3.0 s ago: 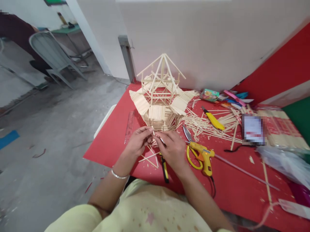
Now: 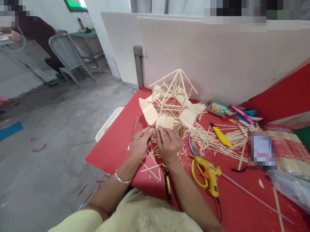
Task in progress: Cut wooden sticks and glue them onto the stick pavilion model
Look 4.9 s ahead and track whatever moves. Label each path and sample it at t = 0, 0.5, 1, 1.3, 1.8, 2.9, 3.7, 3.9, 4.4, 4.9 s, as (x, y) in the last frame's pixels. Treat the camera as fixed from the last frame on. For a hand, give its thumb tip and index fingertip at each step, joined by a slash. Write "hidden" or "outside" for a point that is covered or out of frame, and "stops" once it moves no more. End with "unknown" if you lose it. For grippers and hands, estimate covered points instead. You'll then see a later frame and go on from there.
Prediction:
short wooden stick: (155, 128) (155, 128) (154, 128) (159, 144) (166, 156) hidden hidden hidden hidden hidden
thin wooden stick: hidden hidden hidden hidden hidden hidden (156, 153) (160, 153) (156, 130) (156, 132)
left hand: (154, 128)/(156, 132) (154, 128)/(155, 136) (152, 131)/(155, 130) (158, 141)/(155, 145) (167, 154)/(162, 156) (141, 142)/(141, 142) (153, 151)/(155, 153) (160, 158)/(159, 158) (156, 135)/(153, 139) (157, 131)/(154, 137)
right hand: (158, 133)/(158, 127) (157, 133)/(158, 127) (156, 136)/(155, 131) (164, 149)/(161, 146) (168, 163)/(167, 157) (156, 152)/(155, 152) (159, 148)/(157, 147) (162, 147)/(160, 145) (154, 142)/(151, 145) (155, 137)/(153, 143)

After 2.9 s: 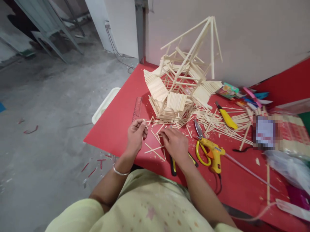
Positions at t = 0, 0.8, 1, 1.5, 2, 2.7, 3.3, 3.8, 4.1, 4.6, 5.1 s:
thin wooden stick: hidden (164, 134) (169, 134) (167, 108) (166, 111) (166, 110) (166, 110) (167, 110) (167, 110) (166, 113) (183, 133)
left hand: (146, 122)/(146, 122) (161, 132)/(161, 134) (170, 139)/(167, 139) (168, 113)/(163, 119) (168, 110)/(163, 116) (168, 108)/(162, 117) (170, 107)/(163, 116) (170, 107)/(167, 113) (170, 107)/(167, 112) (170, 112)/(167, 116) (186, 132)/(184, 135)
right hand: (162, 133)/(161, 133) (168, 129)/(165, 128) (172, 128)/(168, 125) (165, 122)/(161, 125) (166, 117)/(162, 123) (166, 116)/(162, 121) (166, 116)/(162, 121) (166, 116)/(163, 123) (166, 116)/(162, 122) (166, 123)/(162, 129) (217, 160)/(220, 154)

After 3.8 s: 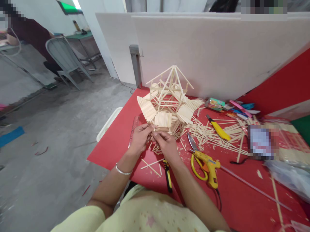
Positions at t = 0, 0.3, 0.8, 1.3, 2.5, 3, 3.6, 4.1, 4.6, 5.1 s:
yellow and black snips: (167, 168) (167, 168) (167, 168) (167, 168) (180, 161) (177, 172) (178, 165) (177, 166) (173, 171) (168, 173)
thin wooden stick: (155, 128) (155, 127) (154, 130) (171, 147) (158, 145) (164, 143) (168, 149) (168, 153) (164, 160) (159, 164)
left hand: (157, 125)/(155, 130) (157, 125)/(155, 129) (156, 129)/(155, 132) (173, 146)/(173, 148) (159, 144)/(158, 148) (166, 146)/(164, 151) (170, 151)/(168, 156) (170, 156)/(167, 163) (164, 162)/(162, 168) (158, 166)/(160, 172)
right hand: (154, 133)/(153, 138) (154, 133)/(152, 138) (154, 139)/(152, 144) (209, 172)/(213, 167) (181, 166)/(178, 162) (178, 194)/(169, 169) (183, 184)/(175, 157) (180, 182)/(173, 165) (178, 186)/(171, 166) (175, 192)/(168, 169)

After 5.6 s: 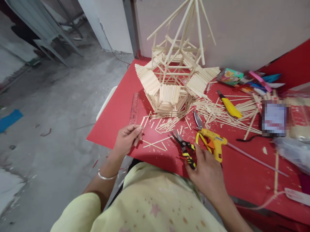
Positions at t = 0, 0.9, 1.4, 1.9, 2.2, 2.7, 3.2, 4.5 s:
yellow and black snips: (186, 148) (183, 159) stops
thin wooden stick: hidden hidden (160, 123) (161, 118) (158, 115) (158, 101) stops
left hand: (141, 128)/(144, 130) (152, 130)/(150, 131) (161, 124)/(160, 128) (161, 119)/(159, 120) (156, 112)/(154, 113) (155, 100)/(154, 101) (156, 99)/(160, 99) (155, 98)/(159, 98)
right hand: (188, 159)/(195, 143) (157, 132)/(159, 134) (164, 123)/(162, 127) (166, 118)/(162, 122) (165, 120)/(163, 120) (164, 107)/(161, 103) (161, 104)/(160, 101) (161, 102)/(161, 98)

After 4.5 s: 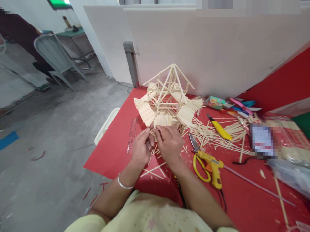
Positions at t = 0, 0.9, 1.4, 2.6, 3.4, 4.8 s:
yellow and black snips: (178, 186) (178, 186) (178, 186) (181, 177) (180, 186) (173, 178)
thin wooden stick: (153, 129) (152, 132) hidden hidden (159, 158) (161, 164)
left hand: (150, 129)/(154, 127) (149, 134)/(154, 133) (142, 152)/(142, 152) (157, 160)/(156, 163) (161, 159)/(159, 159) (164, 165)/(161, 170)
right hand: (156, 131)/(156, 127) (155, 138)/(152, 131) (161, 161)/(160, 162) (177, 191)/(186, 170) (186, 216)/(172, 192) (179, 199)/(176, 166)

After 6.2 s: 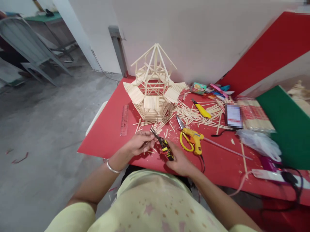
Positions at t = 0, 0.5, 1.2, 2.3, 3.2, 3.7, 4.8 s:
yellow and black snips: (164, 145) (164, 148) (166, 149) (167, 156) (159, 153) stops
thin wooden stick: (154, 136) (154, 138) (152, 135) (152, 129) (145, 116) (144, 106) (144, 106)
left hand: (157, 136)/(156, 140) (155, 140)/(156, 145) (153, 135)/(151, 143) (155, 135)/(156, 122) (145, 112)/(144, 116) (142, 111)/(143, 107) (143, 109)/(145, 105)
right hand: (170, 161)/(162, 139) (169, 167)/(160, 142) (172, 170)/(161, 146) (182, 176)/(161, 159) (149, 122)/(146, 116) (147, 112)/(145, 108) (146, 109)/(145, 106)

